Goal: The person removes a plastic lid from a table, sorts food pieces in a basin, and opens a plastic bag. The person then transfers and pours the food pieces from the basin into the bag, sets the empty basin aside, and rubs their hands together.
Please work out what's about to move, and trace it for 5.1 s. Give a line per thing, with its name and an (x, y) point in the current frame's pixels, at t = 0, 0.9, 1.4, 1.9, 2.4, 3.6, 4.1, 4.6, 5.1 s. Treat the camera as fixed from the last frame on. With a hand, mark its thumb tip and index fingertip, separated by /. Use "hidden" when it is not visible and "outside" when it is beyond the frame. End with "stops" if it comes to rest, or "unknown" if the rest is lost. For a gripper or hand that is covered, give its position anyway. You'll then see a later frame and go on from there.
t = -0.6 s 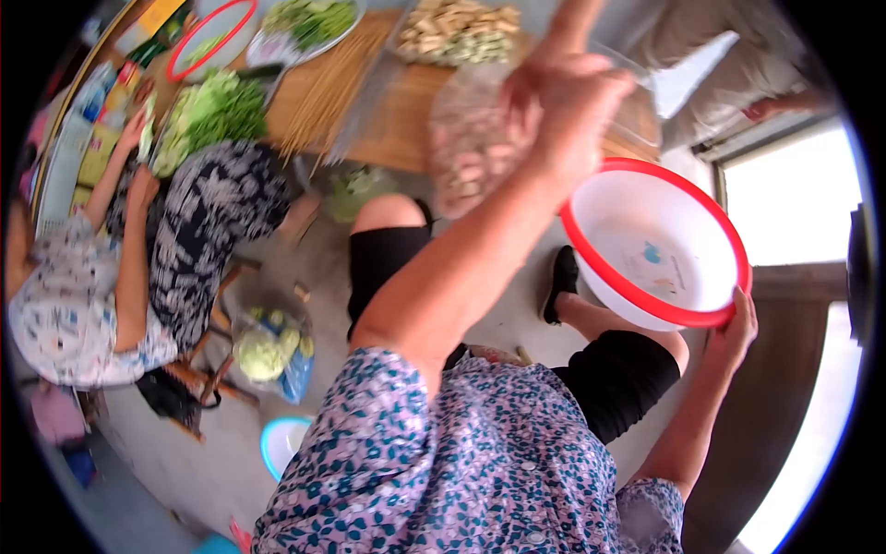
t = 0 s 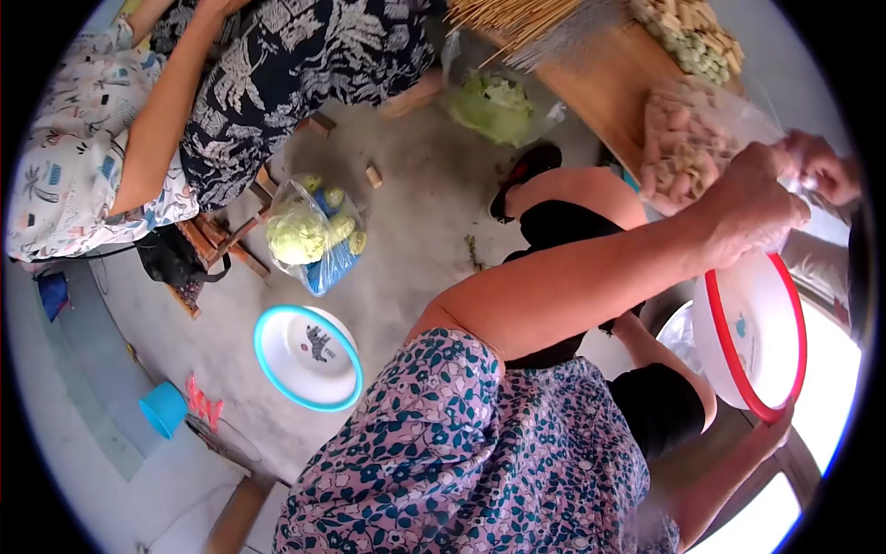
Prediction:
white plastic basin with red rim: (749, 332) (745, 290) (738, 278) (734, 300) (736, 301) (756, 347) (661, 435) (613, 424) (678, 377)
clear plastic bag of pink food pieces: (699, 145) (846, 331) (846, 331) (846, 331) (846, 331) hidden hidden hidden hidden
pale cylindrical food piece: (374, 176) (374, 176) (685, 121) (679, 166) (704, 157) hidden hidden hidden hidden
pinkish square food piece: hidden (681, 183) (681, 183) (683, 181) (710, 170) hidden hidden hidden hidden
left hand: (799, 221)/(794, 203) (421, 191)/(403, 179) (672, 163)/(682, 129) (680, 193)/(682, 169) (720, 186)/(722, 167) (743, 259)/(744, 240) (705, 299)/(706, 286) (681, 319)/(679, 307) (681, 321)/(678, 312)
right hand: (774, 411)/(791, 397) (759, 377)/(761, 372) (765, 372)/(766, 365) (757, 393)/(757, 386) (751, 398)/(755, 391) (740, 439)/(739, 434) (638, 483)/(636, 481) (585, 471)/(583, 469) (658, 432)/(659, 432)

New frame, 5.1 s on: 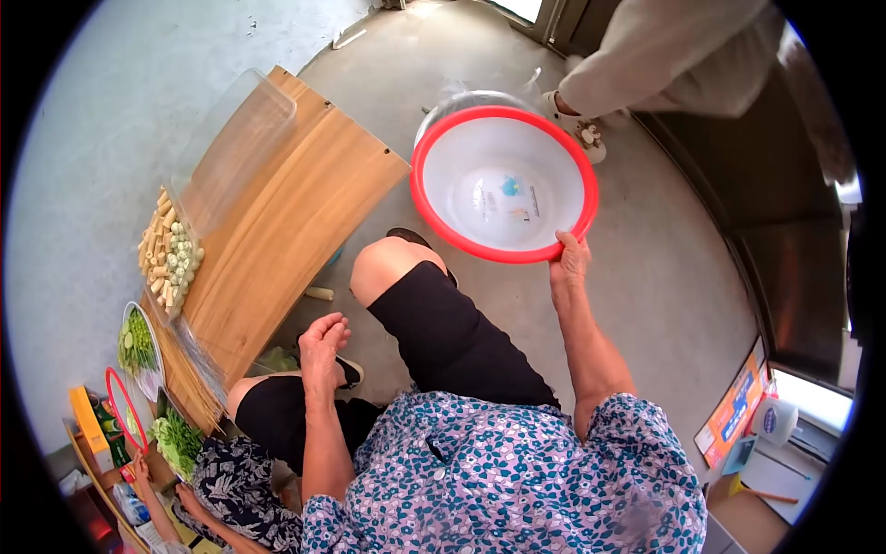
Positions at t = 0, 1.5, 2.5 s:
white plastic basin with red rim: (504, 184) (469, 152) (469, 152)
left hand: (339, 323)/(341, 315) (202, 377)/(212, 332) (154, 316)/(182, 288)
right hand: (559, 232)/(569, 217) (217, 412)/(193, 376) (213, 266)/(212, 251)

